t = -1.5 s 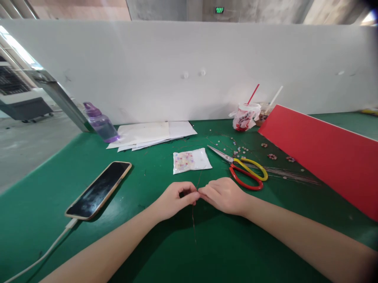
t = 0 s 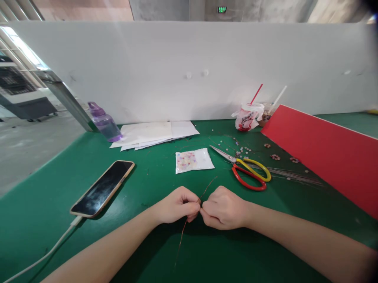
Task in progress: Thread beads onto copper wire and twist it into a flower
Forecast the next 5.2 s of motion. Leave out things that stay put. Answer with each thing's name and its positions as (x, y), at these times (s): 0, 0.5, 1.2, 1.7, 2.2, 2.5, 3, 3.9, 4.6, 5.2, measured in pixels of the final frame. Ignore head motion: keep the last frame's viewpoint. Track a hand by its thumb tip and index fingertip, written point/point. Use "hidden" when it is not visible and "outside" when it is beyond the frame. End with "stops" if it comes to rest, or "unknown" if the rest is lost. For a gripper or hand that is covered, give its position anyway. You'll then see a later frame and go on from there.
thin copper wire with beads: (200, 204) (203, 202) (202, 200) (202, 200) (201, 196) (201, 195) (201, 197) (202, 202) stops
left hand: (197, 210)/(189, 220) (206, 205)/(198, 222) (206, 201)/(193, 213) (204, 201)/(195, 216) (203, 195)/(195, 211) (203, 194)/(196, 211) (201, 192)/(200, 213) (205, 204)/(196, 219) (205, 204)/(202, 217) (204, 204)/(197, 219)
right hand: (202, 211)/(213, 215) (206, 212)/(215, 210) (205, 207)/(217, 210) (205, 208)/(216, 211) (204, 201)/(216, 206) (205, 200)/(216, 203) (207, 201)/(216, 202) (207, 207)/(216, 206) stops

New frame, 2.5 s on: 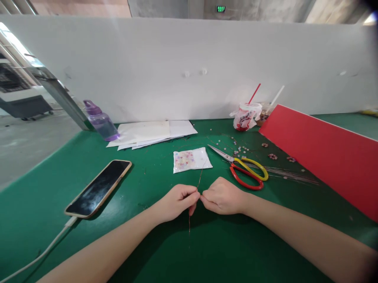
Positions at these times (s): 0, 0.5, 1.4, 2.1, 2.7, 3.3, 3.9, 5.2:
thin copper wire with beads: (198, 194) (199, 196) (199, 201) (199, 202) (199, 202) (198, 199) (196, 196) (196, 192)
left hand: (200, 193)/(193, 210) (198, 192)/(197, 212) (202, 203)/(193, 218) (202, 203)/(199, 216) (201, 204)/(194, 218) (200, 201)/(193, 217) (199, 198)/(190, 213) (199, 194)/(192, 210)
right hand: (202, 199)/(213, 203) (204, 201)/(214, 201) (204, 206)/(214, 205) (205, 208)/(215, 205) (205, 207)/(215, 206) (204, 203)/(215, 205) (202, 202)/(215, 209) (203, 196)/(207, 196)

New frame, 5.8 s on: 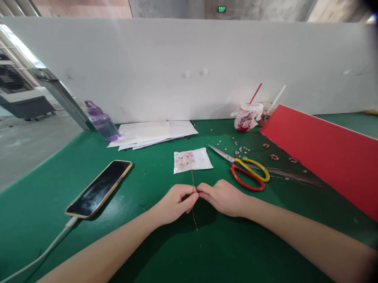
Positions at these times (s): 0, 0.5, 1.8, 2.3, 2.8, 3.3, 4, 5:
left hand: (197, 194)/(190, 208) (197, 192)/(190, 206) (202, 199)/(193, 212) (201, 199)/(202, 210) (201, 199)/(194, 212) (200, 194)/(192, 209) (198, 196)/(190, 210) (198, 194)/(189, 209)
right hand: (200, 195)/(202, 193) (201, 193)/(205, 198) (205, 199)/(215, 199) (206, 200)/(217, 199) (206, 200)/(217, 202) (204, 197)/(216, 200) (204, 201)/(217, 203) (205, 201)/(218, 204)

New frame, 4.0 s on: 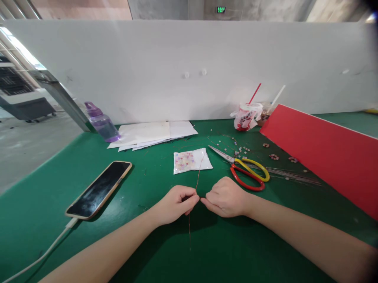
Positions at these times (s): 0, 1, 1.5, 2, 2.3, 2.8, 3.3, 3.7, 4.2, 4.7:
thin copper wire with beads: (196, 196) (196, 195) (195, 195) (194, 194) (194, 193) (192, 188) (194, 190) (193, 189) (191, 188) (188, 185)
left hand: (198, 197)/(190, 211) (198, 195)/(189, 209) (198, 195)/(189, 209) (197, 194)/(187, 206) (197, 192)/(188, 205) (196, 188)/(189, 201) (197, 190)/(190, 203) (196, 190)/(189, 202) (194, 189)/(186, 201) (191, 185)/(183, 198)
right hand: (204, 202)/(217, 203) (205, 202)/(218, 205) (205, 198)/(217, 201) (205, 198)/(217, 200) (206, 198)/(218, 200) (206, 190)/(208, 186) (206, 191)/(215, 195) (204, 190)/(218, 198) (204, 190)/(218, 197) (205, 187)/(218, 194)

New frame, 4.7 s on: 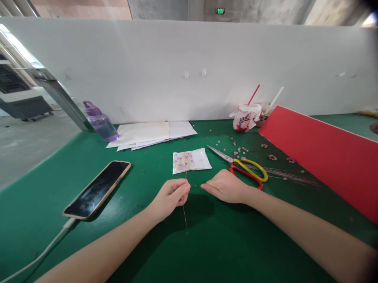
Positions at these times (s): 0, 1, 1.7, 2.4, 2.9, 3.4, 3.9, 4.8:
thin copper wire with beads: (187, 185) (195, 187) (197, 189) (198, 191) (197, 186) (197, 187) stops
left hand: (190, 184)/(182, 198) (199, 189)/(191, 203) (196, 187)/(195, 201) (197, 190)/(194, 204) (194, 186)/(196, 187) (196, 188)/(197, 189) (197, 189)/(197, 189) (197, 191)/(199, 194)
right hand: (204, 187)/(217, 194) (202, 194)/(204, 195) (203, 192)/(204, 191) (203, 196)/(207, 196) (205, 191)/(206, 187) (205, 193)/(206, 191) (208, 192)/(200, 182) (209, 196)/(200, 186)

